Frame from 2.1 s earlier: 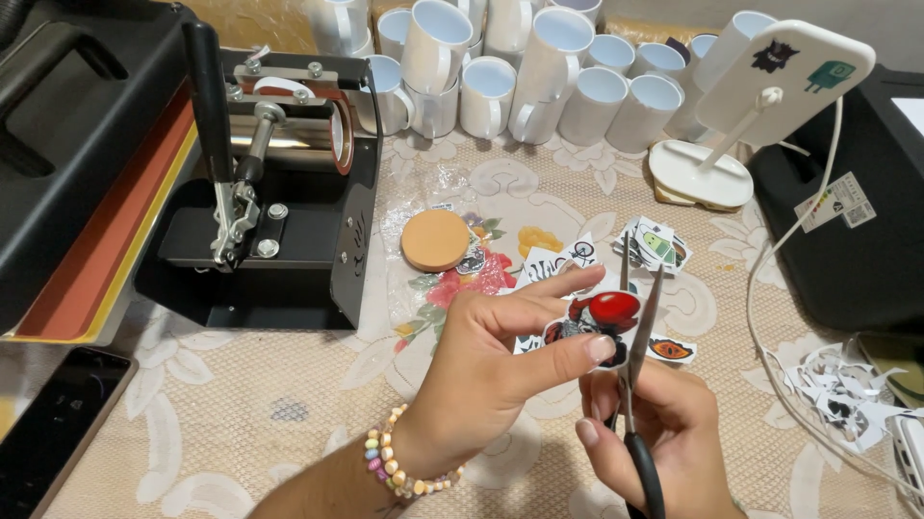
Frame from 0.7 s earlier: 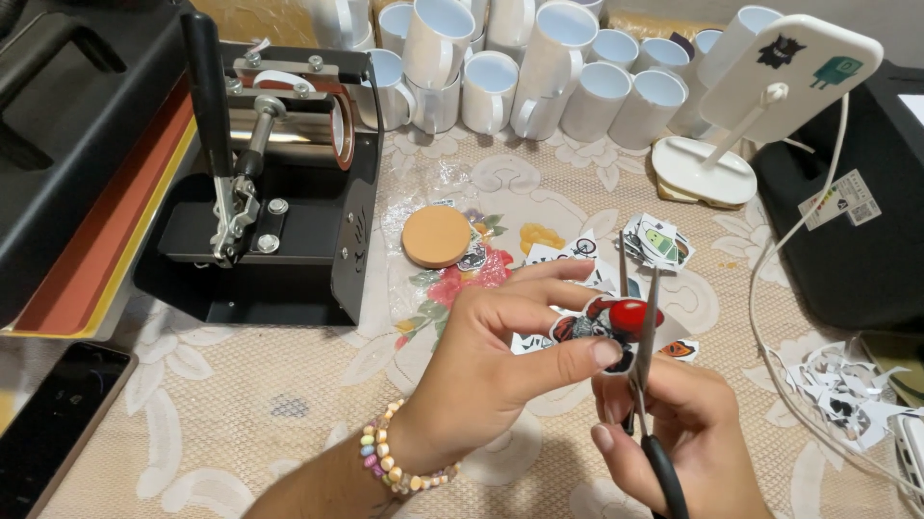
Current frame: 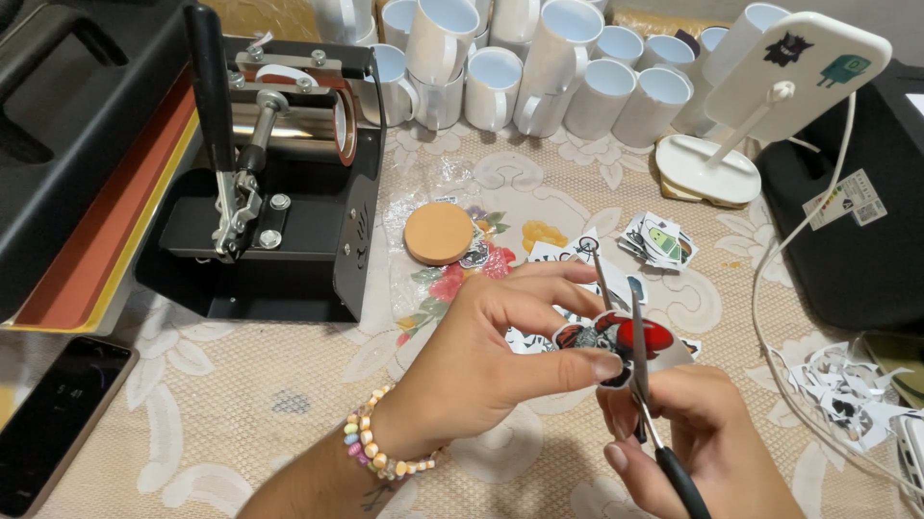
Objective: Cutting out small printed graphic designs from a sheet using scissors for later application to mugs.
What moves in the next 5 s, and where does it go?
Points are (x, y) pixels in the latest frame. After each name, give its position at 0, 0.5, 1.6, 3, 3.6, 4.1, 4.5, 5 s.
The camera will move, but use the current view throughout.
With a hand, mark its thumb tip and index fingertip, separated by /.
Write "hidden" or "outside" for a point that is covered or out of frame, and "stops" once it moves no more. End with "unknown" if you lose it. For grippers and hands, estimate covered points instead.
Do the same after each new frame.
black-handled scissors: (640, 401) (644, 402) (647, 383) (648, 400) (652, 400) (658, 393) (659, 389) (666, 386)
clown sticker with red balloon: (621, 343) (626, 344) (628, 333) (623, 351) (630, 358) (636, 362) (638, 362) (644, 351)
left hand: (614, 372)/(612, 360) (618, 370)/(597, 370) (627, 342)/(629, 325) (623, 346)/(615, 351) (629, 358)/(625, 355) (638, 366)/(633, 359) (638, 370)/(631, 361) (633, 351)/(635, 340)
right hand: (599, 441)/(613, 431) (600, 431)/(615, 422) (601, 416)/(621, 424) (602, 429)/(609, 421) (606, 429)/(626, 434) (607, 422)/(628, 431) (608, 419)/(618, 416) (613, 413)/(622, 407)

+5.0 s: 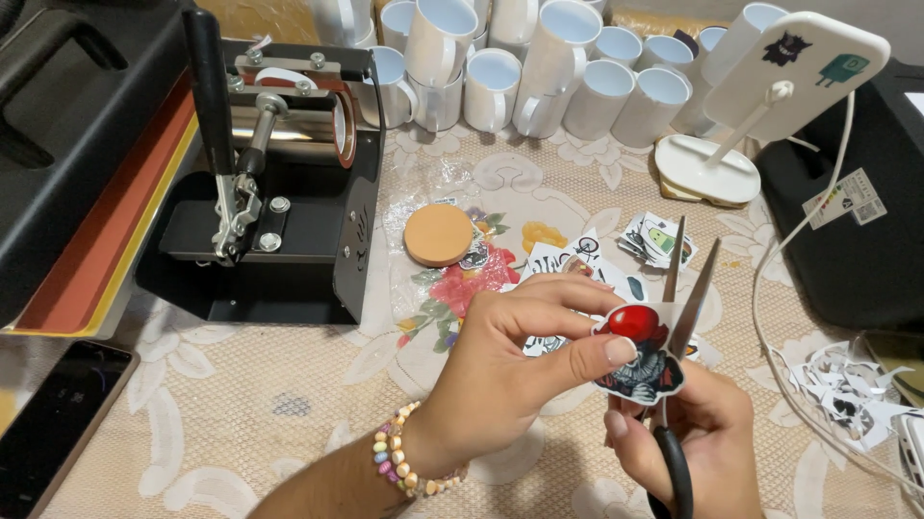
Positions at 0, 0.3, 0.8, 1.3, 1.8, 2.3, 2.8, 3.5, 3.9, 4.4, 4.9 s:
black-handled scissors: (663, 386) (660, 393) (658, 398) (651, 412) (657, 409) (650, 405) (650, 404) (644, 408) stops
clown sticker with red balloon: (638, 352) (637, 362) (628, 371) (603, 381) (609, 378) (622, 369) (618, 375) (603, 376) (593, 381) (594, 386) (604, 383)
left hand: (628, 351)/(630, 340) (626, 359)/(624, 360) (622, 369)/(620, 366) (601, 379)/(604, 372) (610, 375)/(611, 368) (627, 355)/(634, 341) (621, 361)/(630, 352) (611, 361)/(609, 367) (601, 370)/(616, 358) (605, 371)/(617, 364) (614, 370)/(615, 363)
right hand: (610, 413)/(619, 407) (608, 415)/(611, 391) (607, 422)/(605, 356) (608, 437)/(610, 428) (612, 439)/(625, 416) (599, 424)/(608, 421) (600, 427)/(603, 409) (602, 438)/(609, 414) (599, 446)/(596, 417) (601, 448)/(605, 389) (608, 444)/(612, 382)

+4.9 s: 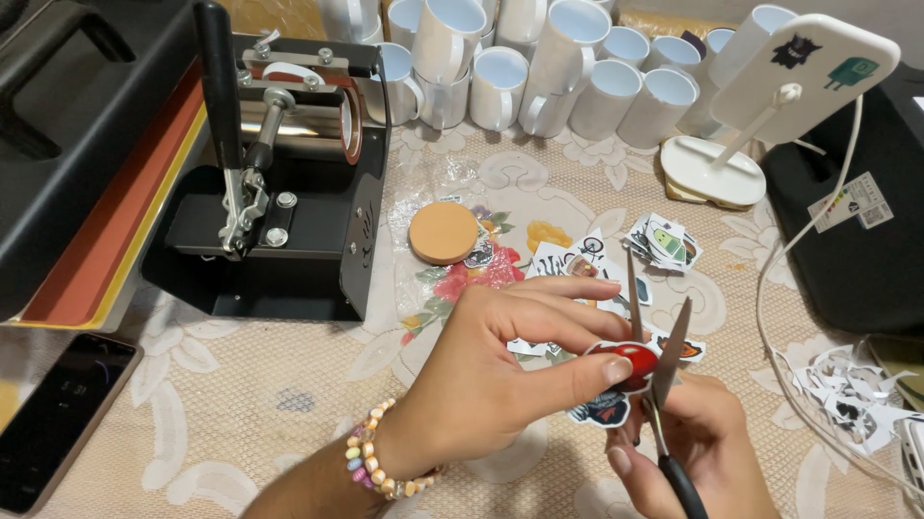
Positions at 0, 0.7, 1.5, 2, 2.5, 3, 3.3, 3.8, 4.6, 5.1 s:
black-handled scissors: (650, 411) (658, 401) (663, 396) (662, 393) (660, 392) (656, 394) (655, 395) (653, 398) (729, 400) (576, 506)
clown sticker with red balloon: (614, 382) (626, 382) (631, 377) (627, 370) (618, 365) (610, 356) (601, 352) (589, 343) (607, 282) (581, 274)
left hand: (624, 369)/(625, 362) (632, 372)/(634, 363) (634, 368)/(640, 355) (629, 356)/(636, 344) (624, 346)/(636, 332) (620, 338)/(633, 330) (615, 335)/(626, 323) (611, 328)/(613, 313) (586, 295)/(592, 278) (560, 299)/(554, 272)
right hand: (613, 443)/(618, 381) (608, 434)/(608, 367) (613, 423)/(608, 378) (614, 423)/(618, 403) (611, 426)/(624, 420) (605, 429)/(634, 438) (604, 429)/(635, 439) (606, 432)/(632, 446) (660, 436)/(687, 397) outside/(586, 499)

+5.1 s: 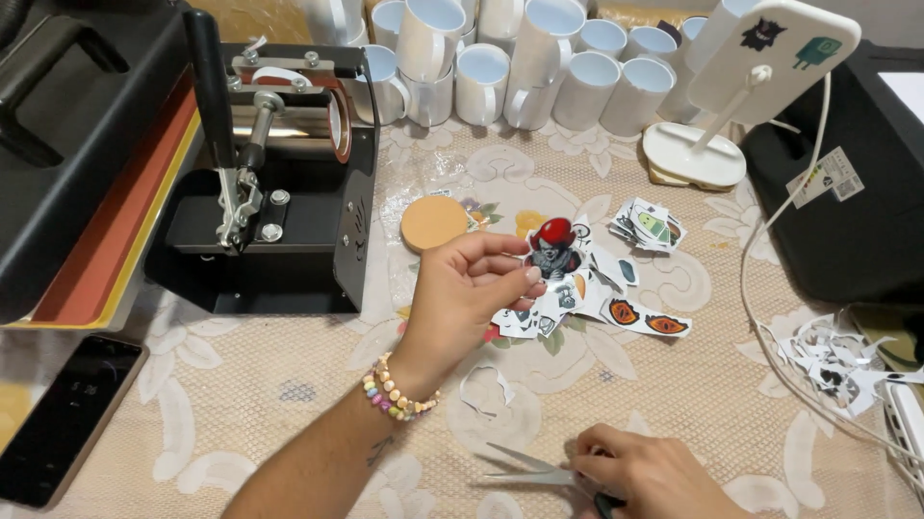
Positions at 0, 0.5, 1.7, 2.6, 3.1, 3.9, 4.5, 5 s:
black-handled scissors: (566, 477) (560, 408) (548, 406) stops
clown sticker with red balloon: (554, 251) (504, 295) (462, 321) (491, 319) (486, 321) (479, 289) hidden hidden
left hand: (535, 275)/(530, 251) (488, 318)/(477, 296) (453, 341)/(449, 349) (427, 309)/(437, 315) (420, 308)/(430, 316) (443, 306)/(435, 284) (422, 291)/(438, 271) (412, 297)/(430, 286)
right hand: (586, 506)/(576, 472) (576, 440)/(568, 397) (517, 388)/(520, 377) (505, 338)/(507, 334) (496, 339)/(495, 336) (483, 304)/(485, 303) (449, 258)/(461, 272) (423, 240)/(426, 218)

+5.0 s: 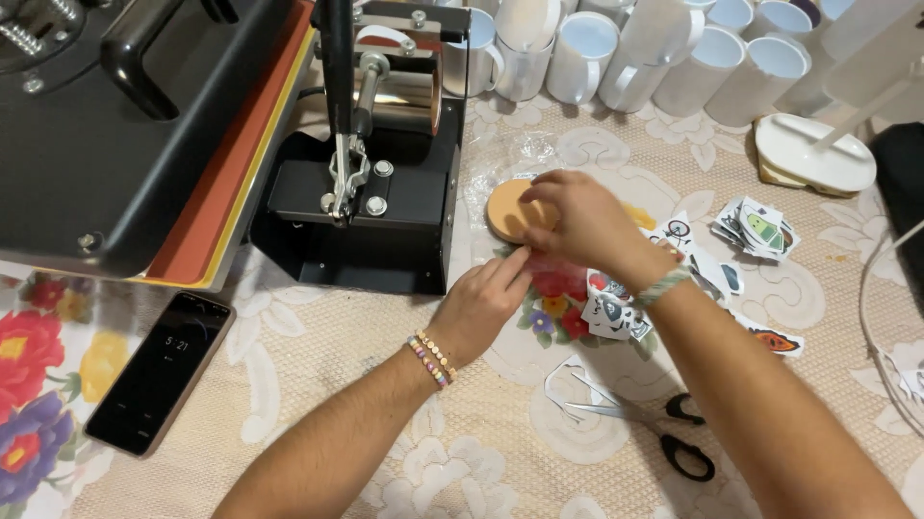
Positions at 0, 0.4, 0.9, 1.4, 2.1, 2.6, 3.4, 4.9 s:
round tan coaster: (520, 209) (517, 177) (573, 126) (582, 140) (582, 140) (582, 140) (582, 140) (587, 135)
clear plastic bag of cut stickers: (528, 242) (528, 242) (528, 242) (528, 242) (528, 242) (530, 222) (560, 96) (525, 211)
left hand: (502, 286)/(525, 277) (506, 291)/(527, 277) (507, 284)/(523, 273) (497, 280)/(523, 246) (514, 276)/(523, 239) (526, 283)/(517, 236) (533, 302)/(509, 244) (503, 285)/(513, 290)
right hand: (523, 227)/(526, 204) (502, 204)/(513, 143) (541, 140)/(567, 115) (536, 282)/(541, 265) (538, 301)/(543, 272) (557, 265)/(561, 268) outside (582, 157)/(593, 164)

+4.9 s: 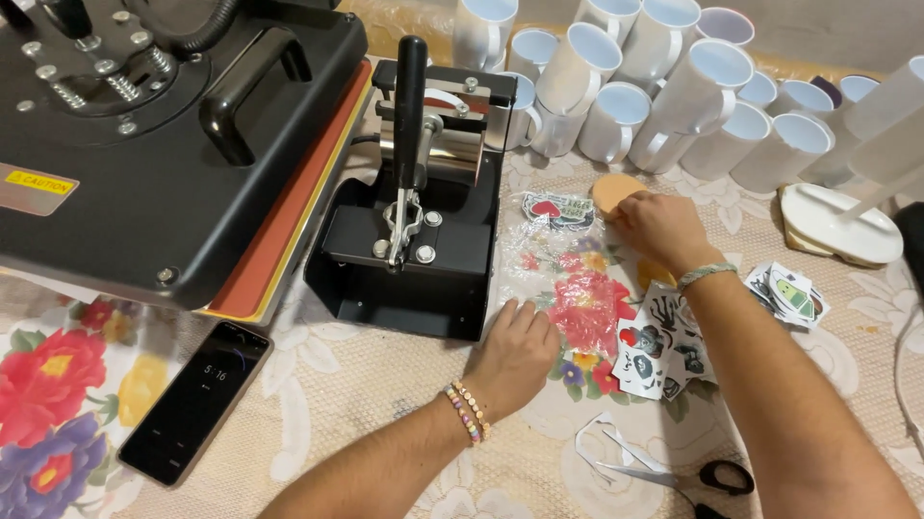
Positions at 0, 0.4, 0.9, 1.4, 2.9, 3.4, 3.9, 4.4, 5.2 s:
black-handled scissors: (676, 480) (676, 480) (676, 480) (676, 480) (676, 480) (676, 480) (700, 499) (698, 497) (693, 504)
round tan coaster: (618, 195) (626, 149) (644, 140) (497, 174) (855, 295) stops
clear plastic bag of cut stickers: (560, 267) (573, 240) (555, 271) stops
thin white paper offcut: (602, 440) (602, 440) (602, 440) (602, 440) (600, 433) outside hidden hidden hidden
left hand: (535, 338)/(545, 343) (544, 336)/(562, 319) (545, 344)/(559, 335) (531, 351)/(543, 364) (517, 325)/(524, 321) (511, 338)/(516, 350) (560, 349)/(563, 352) (585, 358)/(594, 353) (642, 399)/(637, 366)
right hand: (612, 215)/(622, 222) (638, 171)/(644, 184) (681, 149)/(669, 153) (521, 156)/(517, 167) (623, 428)/(624, 426) outside outside/(697, 506) outside/(704, 503) outside/(711, 502)

